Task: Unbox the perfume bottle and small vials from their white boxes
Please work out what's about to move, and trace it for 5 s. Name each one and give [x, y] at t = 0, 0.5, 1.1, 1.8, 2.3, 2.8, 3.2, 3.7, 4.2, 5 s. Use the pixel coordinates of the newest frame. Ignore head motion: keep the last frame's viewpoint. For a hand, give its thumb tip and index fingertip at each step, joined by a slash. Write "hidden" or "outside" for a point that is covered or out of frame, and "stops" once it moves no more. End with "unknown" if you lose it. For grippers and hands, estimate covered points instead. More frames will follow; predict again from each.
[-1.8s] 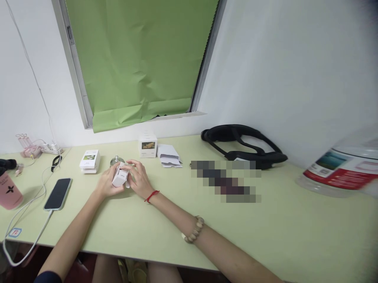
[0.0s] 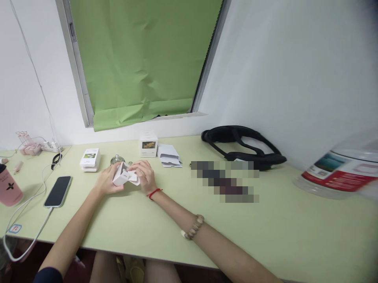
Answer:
white perfume box: [121, 175] [121, 175] [121, 183] [115, 178] [114, 177] [113, 178] [113, 179] [106, 180] [96, 183] [89, 186]
round glass perfume bottle: hidden hidden hidden [122, 176] [123, 175] [127, 176] [131, 176] stops
clear and silver perfume cap: hidden hidden hidden hidden [130, 170] [134, 168] [137, 165] [134, 165] [133, 165] [131, 167]
left hand: [122, 186]/[122, 164] [122, 186]/[123, 165] [125, 195]/[129, 174] [123, 183]/[119, 171] [124, 181]/[118, 169] [127, 187]/[120, 172] [126, 186]/[120, 173] [122, 184]/[123, 178] [116, 175]/[112, 180] [124, 174]/[125, 172]
right hand: [135, 169]/[129, 172] [127, 175]/[124, 172] [123, 187]/[123, 185] [124, 176]/[122, 175] [129, 168]/[127, 170] unknown

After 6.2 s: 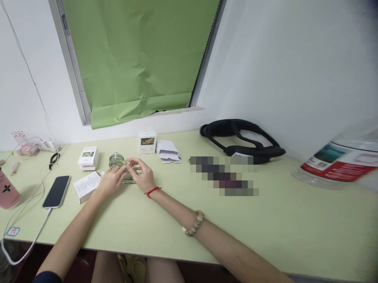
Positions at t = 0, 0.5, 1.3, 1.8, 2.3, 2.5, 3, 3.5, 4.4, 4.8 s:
clear and silver perfume cap: [128, 164] [129, 163] [129, 163] [130, 163] [131, 160] [135, 157] [138, 159] [139, 160] [142, 160] [143, 160]
left hand: [125, 174]/[127, 169] [126, 174]/[127, 168] [127, 175]/[126, 170] [127, 176]/[126, 170] [127, 176]/[127, 169] [127, 176]/[127, 170] [127, 176]/[126, 170] [127, 175]/[127, 170] [130, 184]/[129, 168] [137, 191]/[141, 181]
right hand: [127, 165]/[127, 161] [129, 163]/[130, 159] [126, 167]/[128, 161] [126, 166]/[130, 162] [128, 163]/[131, 160] [131, 160]/[133, 158] [135, 159]/[133, 163] [135, 160]/[134, 164] [137, 162]/[139, 163] [138, 162]/[141, 163]

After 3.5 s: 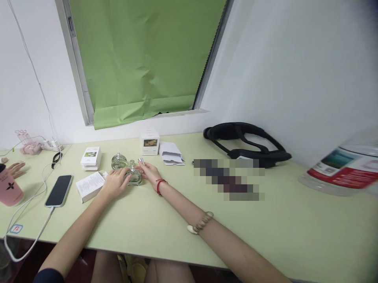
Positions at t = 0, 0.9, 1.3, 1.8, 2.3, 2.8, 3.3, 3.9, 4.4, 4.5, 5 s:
round glass perfume bottle: [134, 176] [132, 177] [130, 174] [122, 171] [120, 167] stops
clear and silver perfume cap: [142, 161] [145, 161] [146, 161] [145, 162] [144, 162] [144, 162] [143, 162] [143, 163] [146, 163] [147, 163] [151, 165]
left hand: [130, 176]/[130, 171] [132, 185]/[132, 169] [140, 192]/[144, 182] [132, 181]/[134, 171] [125, 174]/[124, 163] [125, 176]/[117, 159] [125, 176]/[119, 159] [131, 178]/[135, 173] stops
right hand: [137, 161]/[136, 165] [140, 163]/[142, 164] [141, 163]/[143, 164] [140, 165]/[144, 164] [139, 165]/[143, 163] [139, 165]/[142, 163] [139, 165]/[142, 163] [140, 169]/[143, 163] [141, 167]/[145, 164] stops

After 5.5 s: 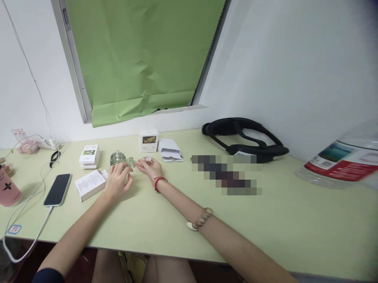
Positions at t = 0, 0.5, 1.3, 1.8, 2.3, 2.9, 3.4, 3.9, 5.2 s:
clear and silver perfume cap: [148, 160] [146, 159] [139, 169] [139, 168] [136, 171] [136, 172] [137, 170] hidden [138, 166]
left hand: [128, 175]/[132, 172] [131, 176]/[133, 175] [124, 172]/[126, 170] [136, 185]/[136, 186] [135, 189]/[130, 194] stops
right hand: [137, 160]/[143, 159] [134, 157]/[141, 161] [126, 171]/[135, 172] [129, 170]/[136, 171] [127, 174]/[134, 172] [130, 173]/[133, 176] [131, 171]/[134, 174] unknown

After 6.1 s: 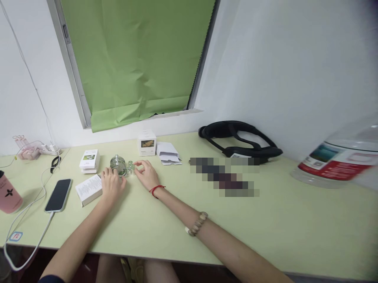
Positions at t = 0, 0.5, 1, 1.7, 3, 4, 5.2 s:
white perfume box: [91, 189] [105, 191] [107, 189] [107, 191] [108, 191] [111, 192] [110, 193]
left hand: [122, 177]/[117, 177] [136, 185]/[133, 189] [118, 176]/[115, 178] [117, 172]/[116, 177] [120, 170]/[119, 181] [121, 171]/[120, 180] [123, 173]/[122, 182]
right hand: [136, 169]/[134, 166] [135, 169]/[133, 166] [126, 182]/[126, 184] [123, 187]/[121, 181] [123, 191]/[125, 185] [126, 189]/[127, 185] [125, 193]/[122, 184]

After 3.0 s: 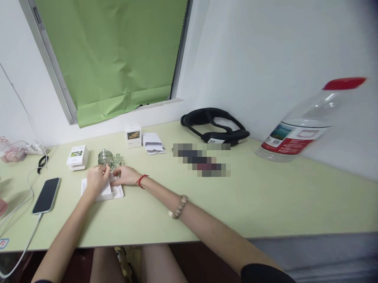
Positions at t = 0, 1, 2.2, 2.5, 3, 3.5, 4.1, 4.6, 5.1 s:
left hand: [108, 165]/[108, 177] [109, 166]/[109, 175] [110, 168]/[110, 177] [110, 167]/[110, 176] [109, 167]/[110, 176] [109, 167]/[109, 176] [116, 174]/[118, 172] [114, 173]/[117, 171] [111, 172]/[115, 170]
right hand: [111, 186]/[114, 180] [114, 184]/[115, 180] [114, 187]/[111, 179] [116, 191]/[110, 179] [115, 191]/[109, 178] [112, 191]/[110, 178] [115, 186]/[110, 177] [115, 183]/[114, 176] [119, 179]/[116, 174]

